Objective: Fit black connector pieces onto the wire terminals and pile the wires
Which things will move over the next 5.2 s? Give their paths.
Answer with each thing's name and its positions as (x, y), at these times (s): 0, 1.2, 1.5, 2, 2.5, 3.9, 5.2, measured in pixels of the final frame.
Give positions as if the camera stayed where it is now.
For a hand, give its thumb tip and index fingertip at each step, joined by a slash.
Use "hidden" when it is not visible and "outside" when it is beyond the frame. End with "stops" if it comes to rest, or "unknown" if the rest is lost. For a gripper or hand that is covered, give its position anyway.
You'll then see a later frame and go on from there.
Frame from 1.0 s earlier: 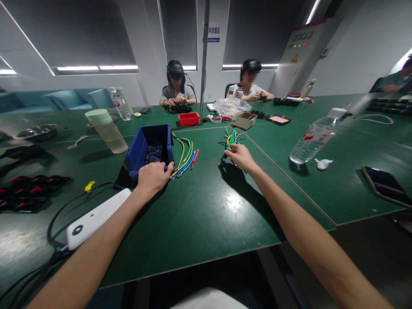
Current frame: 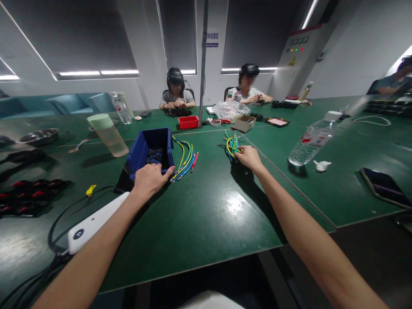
black connector sleeve: hidden (159, 162) (160, 161) (170, 168) (174, 166) (196, 190) (196, 191)
left hand: (174, 168)/(161, 174) (156, 167)/(163, 162) (157, 165)/(164, 161) (166, 169)/(173, 165) (172, 168)/(176, 164) (194, 192)/(197, 191) (194, 192)/(198, 192)
right hand: (237, 154)/(237, 149) (241, 155)/(240, 152) (241, 155)/(240, 152) (242, 155)/(241, 154) (242, 154)/(242, 154) (218, 158)/(218, 156) (180, 153)/(187, 151)

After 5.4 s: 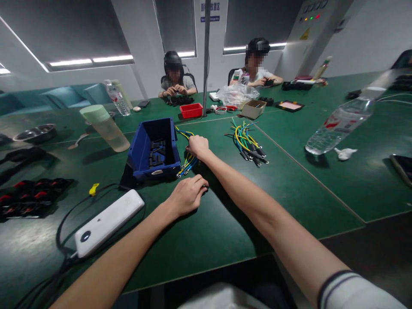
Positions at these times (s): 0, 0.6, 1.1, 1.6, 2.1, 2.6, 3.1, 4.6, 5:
yellow-green wire with ring terminal: hidden (191, 141) (191, 136) (190, 129) (189, 121) (189, 105) (199, 105) (221, 137) (229, 139)
black connector sleeve: (206, 188) (206, 189) (205, 189) (204, 188) (204, 186) (201, 181) (198, 178) (199, 167) (203, 174)
left hand: (205, 189)/(208, 188) (204, 189)/(207, 189) (204, 189)/(206, 189) (203, 188)/(205, 189) (202, 186)/(205, 187) (198, 181)/(202, 181) (196, 180)/(200, 178) (197, 169)/(202, 165) (205, 177)/(206, 173)
right hand: (188, 147)/(191, 145) (185, 144)/(192, 143) (186, 133)/(189, 144) unknown

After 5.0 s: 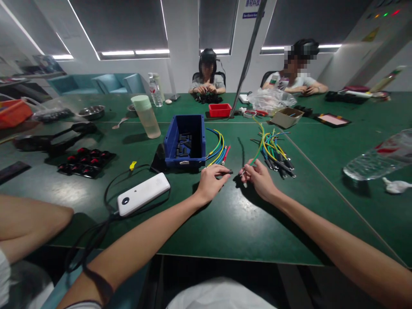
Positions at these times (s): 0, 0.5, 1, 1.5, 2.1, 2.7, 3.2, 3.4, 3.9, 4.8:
yellow-green wire with ring terminal: (261, 144) (280, 146) (298, 151) (286, 153) (294, 154) (302, 157) stops
right hand: (245, 165)/(248, 166) (249, 165)/(252, 165) (251, 165)/(256, 164) (248, 169)/(256, 164) (247, 170)/(254, 167) (248, 171)/(254, 168) (249, 171)/(254, 169) (248, 171)/(254, 169) (249, 171)/(254, 169) (246, 173)/(251, 170)

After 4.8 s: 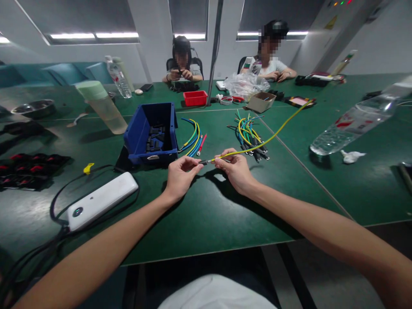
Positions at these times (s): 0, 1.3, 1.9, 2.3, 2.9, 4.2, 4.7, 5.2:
yellow-green wire with ring terminal: (268, 141) (274, 137) (258, 144) (266, 141) (269, 141) (268, 141) (258, 141) (240, 142)
left hand: (204, 166)/(198, 165) (206, 170)/(206, 161) (205, 169)/(205, 160) (206, 169)/(205, 160) (207, 170)/(204, 162) (206, 173)/(208, 167) stops
right hand: (217, 161)/(223, 157) (215, 162)/(221, 159) (216, 161)/(218, 160) (215, 161)/(216, 160) (215, 163)/(216, 160) (214, 163)/(215, 161) (214, 162)/(214, 161) (213, 160)/(214, 158)

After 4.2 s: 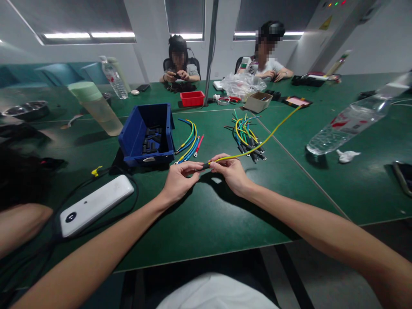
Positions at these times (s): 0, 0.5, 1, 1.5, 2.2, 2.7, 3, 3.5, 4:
yellow-green wire with ring terminal: (264, 142) (254, 142) (237, 143) (230, 134) (224, 131) (224, 135) (221, 136) (223, 139) (225, 136)
right hand: (211, 165)/(212, 162) (210, 164)/(211, 162) (210, 161)/(211, 159) (208, 162)/(207, 153) (208, 162)/(209, 156) (208, 162)/(211, 157) stops

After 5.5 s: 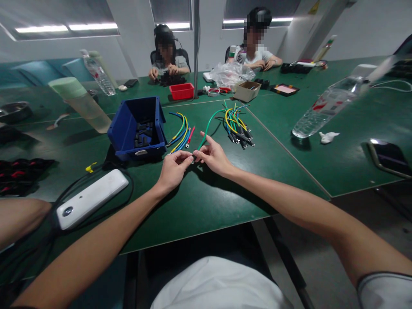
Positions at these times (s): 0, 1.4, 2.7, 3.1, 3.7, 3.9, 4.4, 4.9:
yellow-green wire with ring terminal: (210, 120) (222, 98) (237, 92) (235, 102) (233, 116) stops
black connector sleeve: (194, 158) (214, 139) (227, 133) hidden hidden hidden hidden hidden
left hand: (194, 159)/(194, 158) (158, 142)/(153, 144) (155, 142)/(147, 150) (155, 142)/(149, 149) (154, 142)/(149, 149) (154, 142)/(149, 148) (154, 141)/(150, 145) (152, 142)/(151, 145)
right hand: (194, 154)/(198, 133) (211, 136)/(213, 120) (226, 129)/(228, 118) unknown

